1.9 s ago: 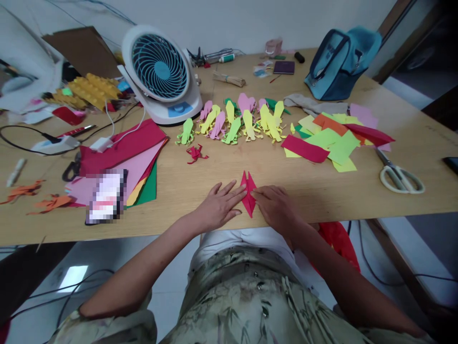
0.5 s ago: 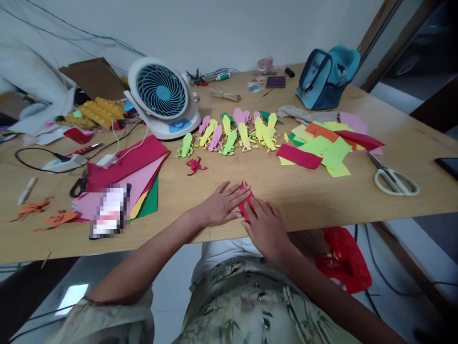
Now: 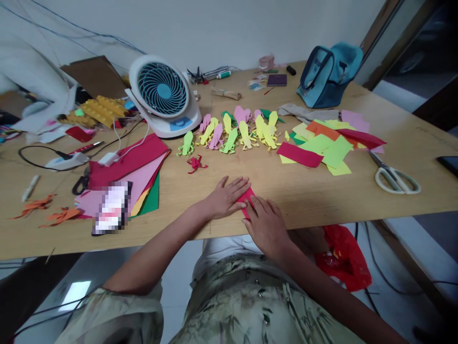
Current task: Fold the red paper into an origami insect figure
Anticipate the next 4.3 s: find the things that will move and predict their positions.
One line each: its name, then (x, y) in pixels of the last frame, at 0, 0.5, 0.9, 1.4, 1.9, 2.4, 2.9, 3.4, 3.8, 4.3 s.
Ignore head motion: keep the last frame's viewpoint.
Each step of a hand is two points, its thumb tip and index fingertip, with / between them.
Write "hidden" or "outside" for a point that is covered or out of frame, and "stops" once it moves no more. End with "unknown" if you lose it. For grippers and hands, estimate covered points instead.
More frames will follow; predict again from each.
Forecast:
folded red origami paper: (246, 199) (247, 199) (245, 199) (249, 200) (257, 207) (259, 192) stops
left hand: (247, 206)/(252, 185) (245, 199)/(248, 180) (237, 195)/(236, 196) (245, 194)/(241, 193) (255, 201)/(252, 192) (257, 212)/(252, 211) (252, 212)/(253, 211) (250, 211)/(250, 217) (244, 211)/(243, 213) (246, 211)/(242, 214)
right hand: (245, 218)/(244, 205) (245, 218)/(244, 202) (244, 221)/(245, 204) (259, 206)/(260, 194) (254, 199)/(253, 200) (257, 185)/(258, 188) (260, 181)/(262, 185) (256, 186)/(258, 190) stops

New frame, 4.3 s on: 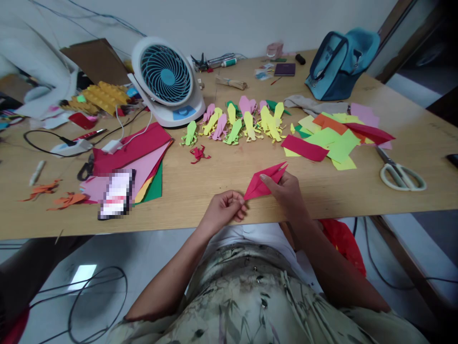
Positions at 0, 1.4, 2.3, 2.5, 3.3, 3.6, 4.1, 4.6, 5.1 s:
folded red origami paper: (263, 183) (263, 188) (259, 191) stops
left hand: (248, 201)/(244, 204) (248, 200)/(244, 204) (249, 197)/(247, 202) (249, 195)/(250, 198) (248, 194)/(247, 206) (247, 204)/(247, 208) (243, 199)/(246, 205) (244, 201)/(238, 210) (243, 196)/(240, 203)
right hand: (261, 176)/(264, 182) (260, 180)/(261, 186) (255, 185)/(256, 191) (255, 185)/(255, 190) (254, 185)/(256, 193) (255, 183)/(257, 189) (260, 180)/(262, 187) (259, 181)/(259, 187) (256, 182)/(258, 189)

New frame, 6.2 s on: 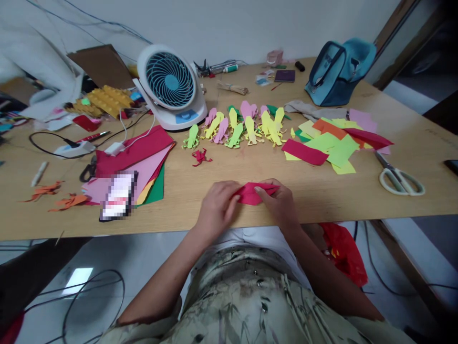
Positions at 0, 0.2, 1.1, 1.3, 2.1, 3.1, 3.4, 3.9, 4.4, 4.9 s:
left hand: (239, 198)/(243, 189) (252, 209)/(257, 194) (259, 205)/(261, 198) (258, 204)/(260, 200) (251, 211)/(254, 208) (250, 211)/(253, 212) (248, 212)/(254, 210) (250, 213)/(251, 210) (252, 209)/(253, 208) (250, 204)/(251, 209)
right hand: (257, 187)/(258, 187) (258, 194)/(262, 179) (272, 203)/(265, 202) (272, 203)/(266, 203) (258, 210)/(258, 211) (259, 208)/(258, 213) (260, 207)/(258, 214) (260, 207)/(259, 214) (262, 208)/(260, 212) (265, 206)/(266, 210)

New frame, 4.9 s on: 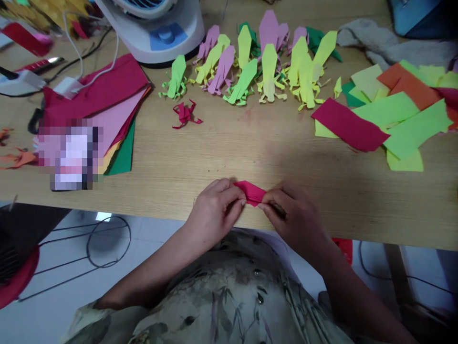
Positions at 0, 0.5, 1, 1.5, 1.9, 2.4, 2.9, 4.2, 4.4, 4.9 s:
left hand: (244, 199)/(244, 206) (242, 197)/(241, 205) (239, 198)/(240, 202) (241, 197)/(241, 199) (241, 195)/(240, 198) (245, 202)/(242, 200) (245, 201)/(241, 203) (240, 197)/(236, 197) (243, 203)/(246, 197) (245, 227)/(251, 199)
right hand: (264, 203)/(265, 208) (266, 203)/(265, 207) (267, 203)/(267, 207) (255, 203)/(256, 205) (253, 200)/(254, 205) (256, 201)/(253, 205) (252, 202)/(251, 205) (253, 200)/(255, 203) (254, 199)/(255, 203) (272, 204)/(270, 201)

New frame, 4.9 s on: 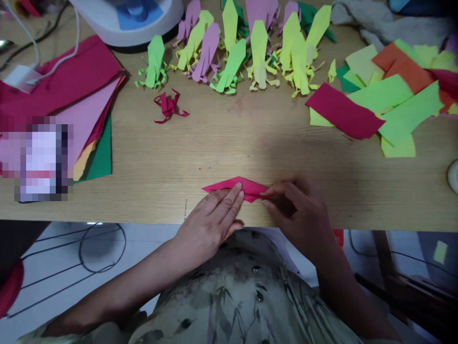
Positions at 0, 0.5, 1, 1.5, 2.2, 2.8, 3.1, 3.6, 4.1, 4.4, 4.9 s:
left hand: (243, 225)/(247, 196) (247, 233)/(250, 198) (245, 237)/(254, 200) (249, 241)/(255, 199) (252, 240)/(255, 197) (253, 240)/(255, 196) (255, 243)/(259, 197) (255, 244)/(257, 196) (248, 249)/(249, 198) (243, 245)/(246, 198) (244, 250)/(244, 196)
right hand: (269, 200)/(267, 198) (266, 197)/(264, 200) (266, 197)/(265, 200) (273, 197)/(269, 199) (271, 215)/(260, 201) (264, 220)/(262, 197) (268, 218)/(267, 197) (270, 218)/(268, 199) (257, 220)/(253, 202) (256, 217)/(253, 205) (247, 221)/(243, 192)

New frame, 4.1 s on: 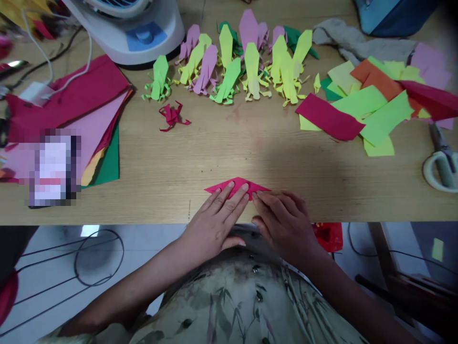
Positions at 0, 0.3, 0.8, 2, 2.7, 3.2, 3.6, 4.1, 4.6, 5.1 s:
folded red origami paper: (238, 188) (239, 188) (237, 188) (234, 189) (238, 188) (237, 188) (238, 188) (243, 196) (237, 201) (231, 208)
left hand: (249, 245)/(248, 197) (244, 243)/(245, 198) (245, 247)/(244, 196) (229, 234)/(231, 199) (247, 245)/(245, 197) (249, 241)/(246, 196) (240, 239)/(246, 198) (231, 234)/(242, 207) (239, 237)/(239, 206) (222, 217)/(226, 213)
right hand: (256, 217)/(252, 200) (255, 214)/(252, 204) (247, 218)/(242, 191) (240, 223)/(237, 197) (253, 219)/(247, 194) (253, 221)/(253, 191) (258, 225)/(260, 195) (270, 220)/(262, 208) (246, 233)/(235, 218) (239, 219)/(233, 210)

